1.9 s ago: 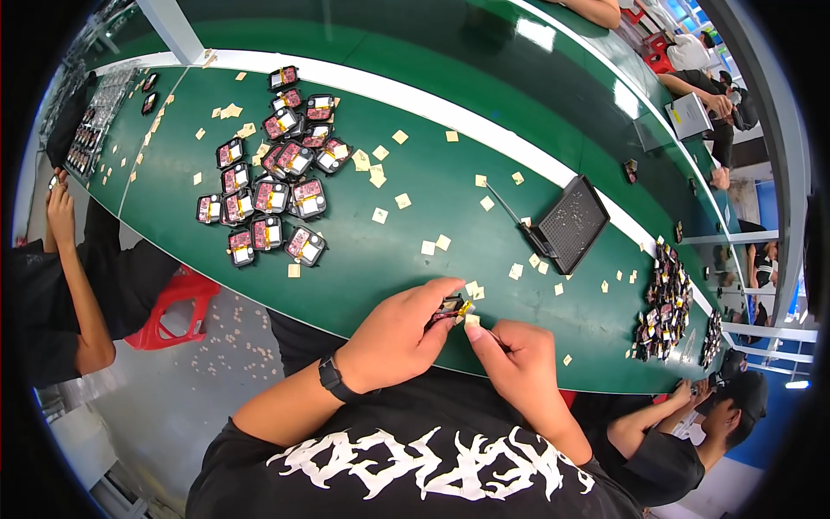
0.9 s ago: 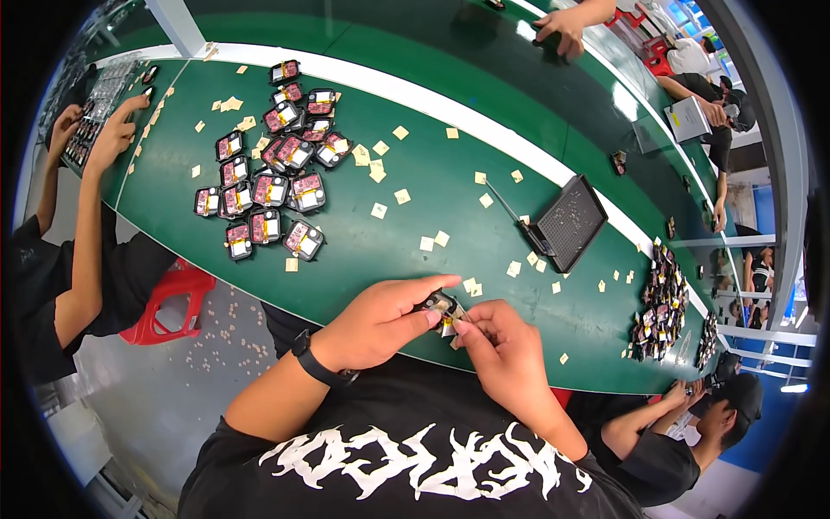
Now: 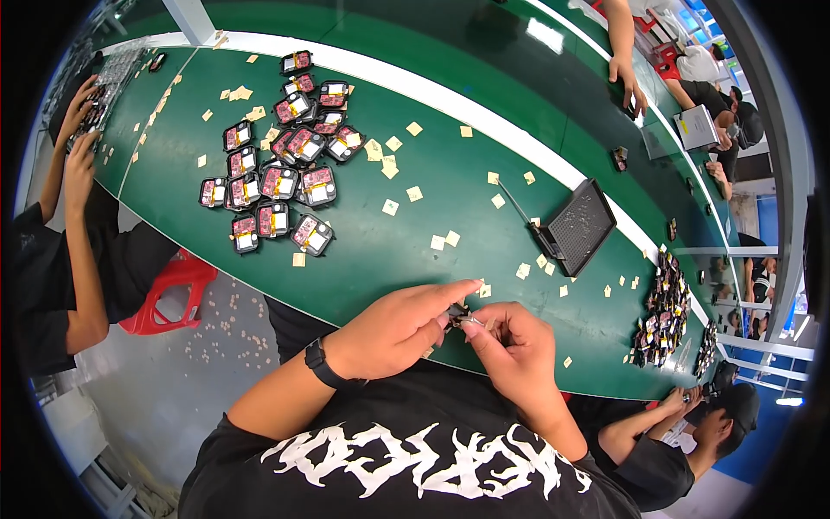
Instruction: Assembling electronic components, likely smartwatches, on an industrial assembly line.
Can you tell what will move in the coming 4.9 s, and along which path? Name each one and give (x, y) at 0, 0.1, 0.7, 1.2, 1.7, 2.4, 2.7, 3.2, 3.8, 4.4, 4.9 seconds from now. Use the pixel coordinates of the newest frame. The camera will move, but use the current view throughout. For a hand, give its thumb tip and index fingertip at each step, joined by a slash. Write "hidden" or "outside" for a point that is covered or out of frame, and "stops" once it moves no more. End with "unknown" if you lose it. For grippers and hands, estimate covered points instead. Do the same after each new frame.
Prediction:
black smartwatch module: (456, 315) (457, 314) (454, 314) (454, 313) (452, 316) (426, 303) (425, 300) (437, 308) (440, 299) (440, 307) (600, 374)
metal tweezers: (482, 324) (482, 324) (482, 325) (480, 326) (478, 291) hidden hidden hidden (604, 325) hidden hidden
left hand: (438, 322)/(476, 282) (437, 321)/(473, 278) (438, 328)/(467, 276) (438, 327)/(467, 267) (432, 324)/(465, 267) (424, 306)/(454, 276) (427, 298)/(450, 278) (421, 325)/(460, 272) (427, 316)/(455, 262) (425, 321)/(455, 275) (419, 302)/(427, 273)
right hand: (467, 328)/(473, 320) (466, 328)/(472, 319) (460, 324)/(462, 313) (467, 324)/(465, 312) (454, 312)/(469, 315) (488, 314)/(494, 313) (612, 319)/(621, 315) (637, 323)/(645, 314) (603, 317)/(606, 313) (451, 308)/(446, 303) (610, 370)/(601, 373)

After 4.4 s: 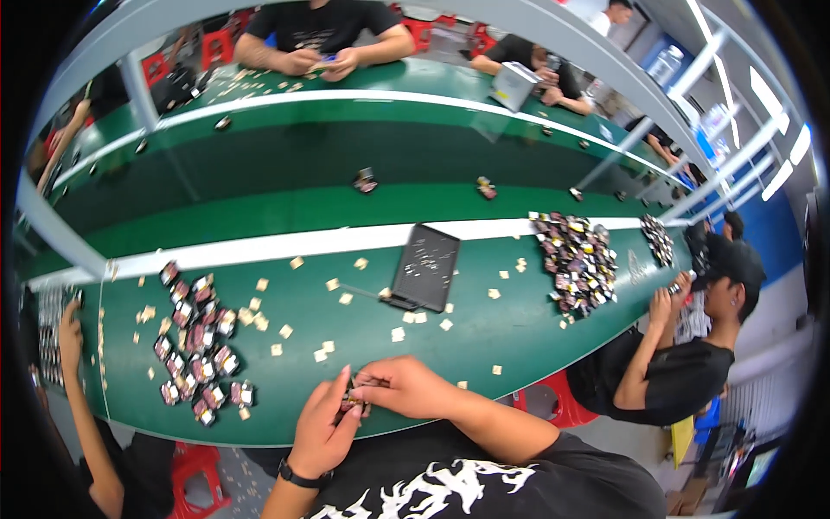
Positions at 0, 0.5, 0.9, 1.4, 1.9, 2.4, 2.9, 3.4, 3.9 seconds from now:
black smartwatch module: (354, 396) (556, 349) (590, 322) hidden hidden hidden hidden hidden hidden
black smartwatch module: hidden hidden hidden (568, 316) (555, 339) (362, 402) (365, 386) (369, 387) (355, 390)
metal tweezers: hidden hidden hidden (576, 324) (568, 340) (500, 356) (407, 369) (393, 386) (385, 395)
left hand: (352, 411)/(348, 369) (337, 401)/(335, 377) (330, 395)/(326, 373) (323, 393)/(318, 372) (342, 396)/(340, 378) (359, 398)/(360, 378) (360, 391)/(355, 365) (361, 394)/(361, 370) (346, 394)/(350, 373)
right hand: (360, 392)/(359, 390) (562, 340)/(557, 347) (582, 312)/(598, 305) (570, 320)/(578, 312) (553, 335)/(552, 330) (383, 393)/(374, 381) (404, 377)/(407, 380) (389, 396)/(392, 394) (378, 399)/(380, 395)

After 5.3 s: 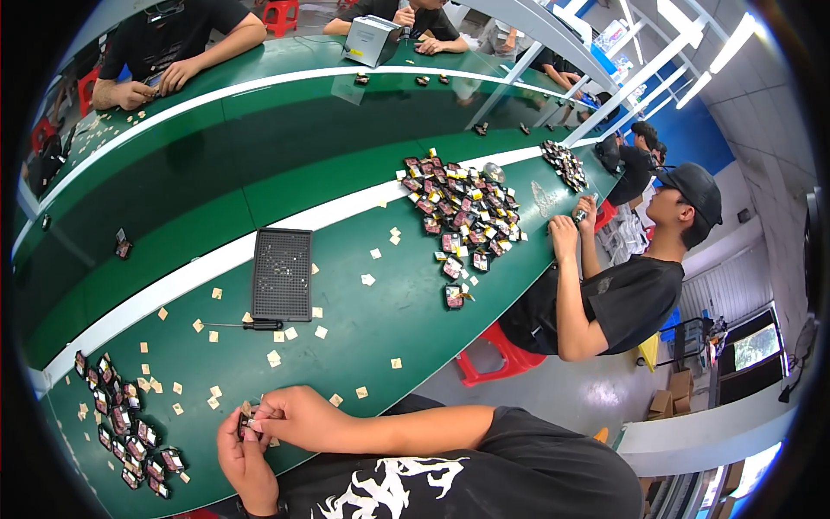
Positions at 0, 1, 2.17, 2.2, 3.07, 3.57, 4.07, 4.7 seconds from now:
black smartwatch module: (248, 424) (261, 439) (271, 434) (272, 434) (179, 490) (172, 486) (149, 471) (192, 440)
black smartwatch module: (123, 245) (123, 245) (123, 245) (123, 245) (117, 238) (108, 258) (399, 252) (422, 262)
metal tweezers: hidden (344, 349) (347, 349) (342, 352) (106, 241) hidden hidden hidden
left hand: (246, 430)/(238, 408) (260, 436)/(252, 423) (276, 432)/(269, 415) (277, 432)/(271, 416) (192, 508)/(159, 470) (175, 488)/(150, 458) (76, 406)/(89, 359) (199, 466)/(168, 422)
right hand: (258, 426)/(263, 424) (331, 360)/(339, 353) (341, 359)/(344, 348) (334, 359)/(337, 349) (104, 260)/(112, 238) (99, 277)/(104, 263) (400, 267)/(417, 256) (503, 221)/(516, 211)

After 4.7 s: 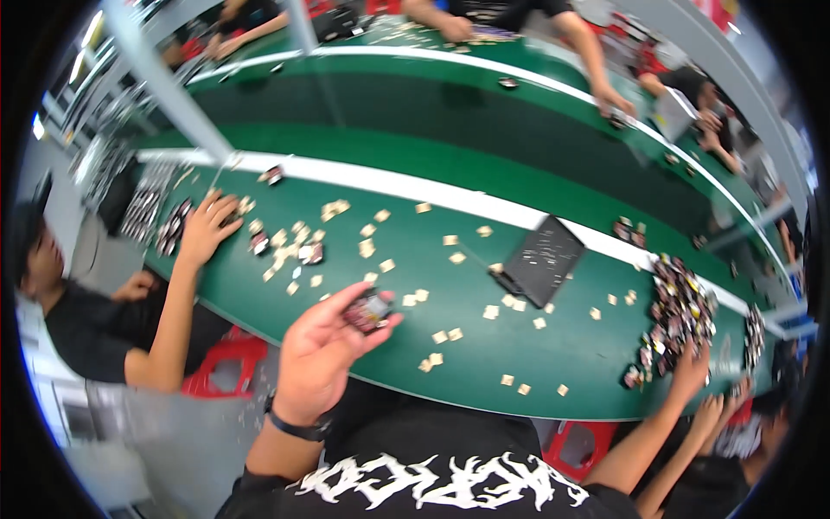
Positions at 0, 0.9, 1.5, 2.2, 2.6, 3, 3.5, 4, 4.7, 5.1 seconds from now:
black smartwatch module: (368, 311) (300, 298) hidden hidden hidden hidden hidden hidden hidden hidden
black smartwatch module: (622, 329) (626, 357) (510, 346) (420, 345) (428, 349) (426, 352) stops
metal tweezers: hidden hidden (519, 365) (449, 353) (448, 355) (449, 350) (452, 355) (449, 358) (449, 348) (454, 329)
left hand: (354, 333)/(356, 283) (298, 308)/(297, 289) (291, 292)/(276, 277) (415, 354)/(417, 315) (416, 358)/(420, 320) (418, 363)/(426, 328) (416, 359)/(416, 321) (410, 357)/(414, 322) (411, 363)/(417, 328) (406, 363)/(416, 328)
right hand: (689, 339)/(701, 338) (621, 360)/(626, 350) (508, 365)/(505, 346) (451, 362)/(451, 354) (438, 355)/(446, 352) (436, 357)/(440, 354) (434, 358)/(433, 350) (428, 362)/(431, 348) (425, 356)/(428, 363) (420, 350)/(436, 349)

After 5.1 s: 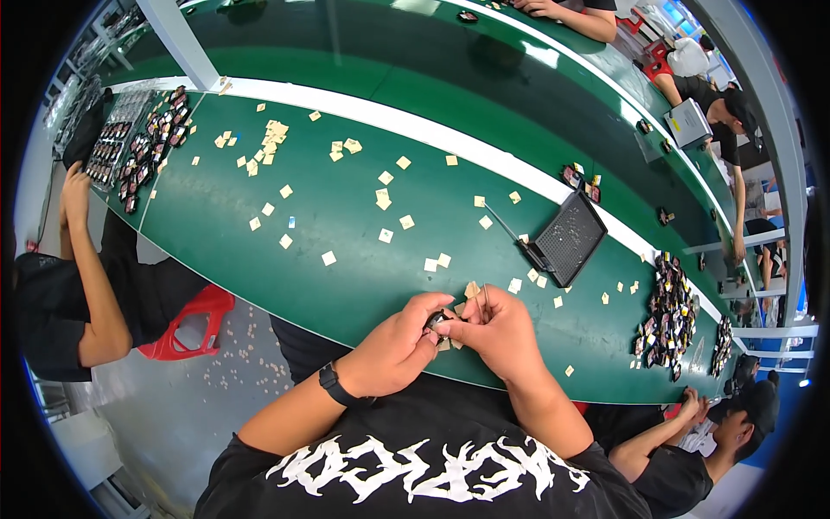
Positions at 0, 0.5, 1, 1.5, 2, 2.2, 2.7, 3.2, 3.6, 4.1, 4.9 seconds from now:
black smartwatch module: (438, 323) (424, 318) (397, 314) (402, 324) (394, 298) (368, 289) (356, 233) (164, 181) (154, 188) hidden hidden
black smartwatch module: (572, 176) (572, 176) (572, 176) (572, 176) (572, 176) (572, 176) (572, 176) (512, 141) (502, 134) (502, 133) (498, 157)
black smartwatch module: (591, 189) (591, 189) (591, 189) (591, 189) (591, 189) (561, 161) (550, 143) (532, 139) (519, 139) (509, 140) (500, 171)
left hand: (428, 335)/(444, 297) (428, 321)/(432, 296) (404, 323)/(415, 287) (401, 329)/(417, 291) (376, 334)/(394, 251) (350, 329)/(364, 234) (348, 270)/(362, 197) (171, 177)/(165, 171) (153, 187)/(147, 182) (188, 214)/(182, 203) (460, 145)/(473, 150)
right hand: (443, 321)/(460, 321) (487, 328)/(492, 328) (636, 361)/(636, 368) (630, 335)/(631, 341) (575, 193)/(575, 152) (567, 187)/(570, 160) (557, 169)/(559, 150) (531, 166)/(538, 138) (517, 164)/(514, 135) (512, 162)/(497, 132) (500, 182)/(497, 161)

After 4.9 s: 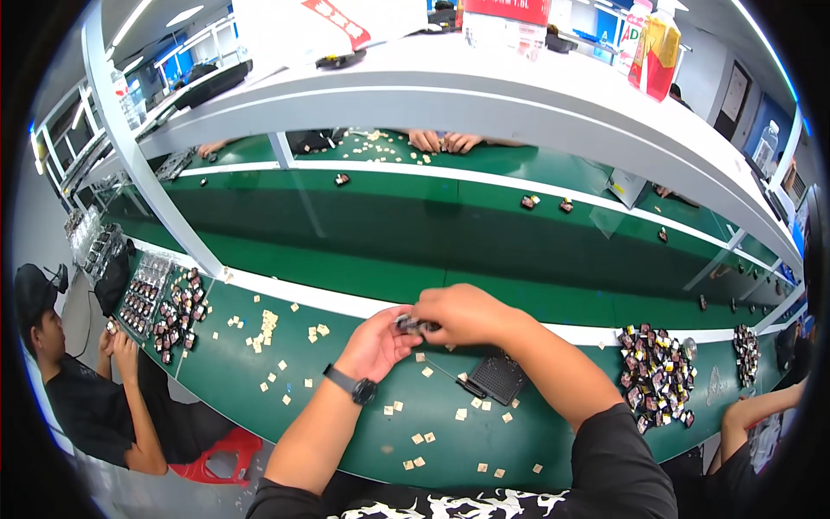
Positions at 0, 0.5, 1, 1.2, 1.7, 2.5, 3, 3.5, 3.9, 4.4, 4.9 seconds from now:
black smartwatch module: (407, 324) (416, 411) (428, 432) (430, 436) (423, 440) (410, 446) (422, 443) (421, 441) (425, 444) (429, 443) (432, 442)
black smartwatch module: (427, 326) (472, 457) (476, 450) (477, 441) (477, 441) (477, 441) (477, 441) (477, 441) (477, 441) hidden hidden
metal tweezers: hidden (466, 459) (459, 453) (456, 450) (442, 450) (433, 454) (437, 438) (444, 456) (440, 459) (446, 453) (448, 449)
left hand: (395, 312)/(411, 311) (412, 415)/(411, 384) (419, 445)/(421, 407) (426, 447)/(423, 412) (419, 452)/(421, 430) (408, 452)/(417, 438) (418, 450)/(429, 434) (414, 446)/(420, 432) (416, 447)/(418, 438) stops
right hand: (428, 334)/(424, 318) (462, 472)/(476, 445) (478, 460)/(481, 445) (453, 460)/(456, 455) (440, 456)/(445, 456) (428, 459)/(432, 456) (423, 442)/(421, 430) (430, 460)/(430, 448) (433, 460)/(430, 449) (430, 455)/(429, 445) (433, 452)/(435, 445)

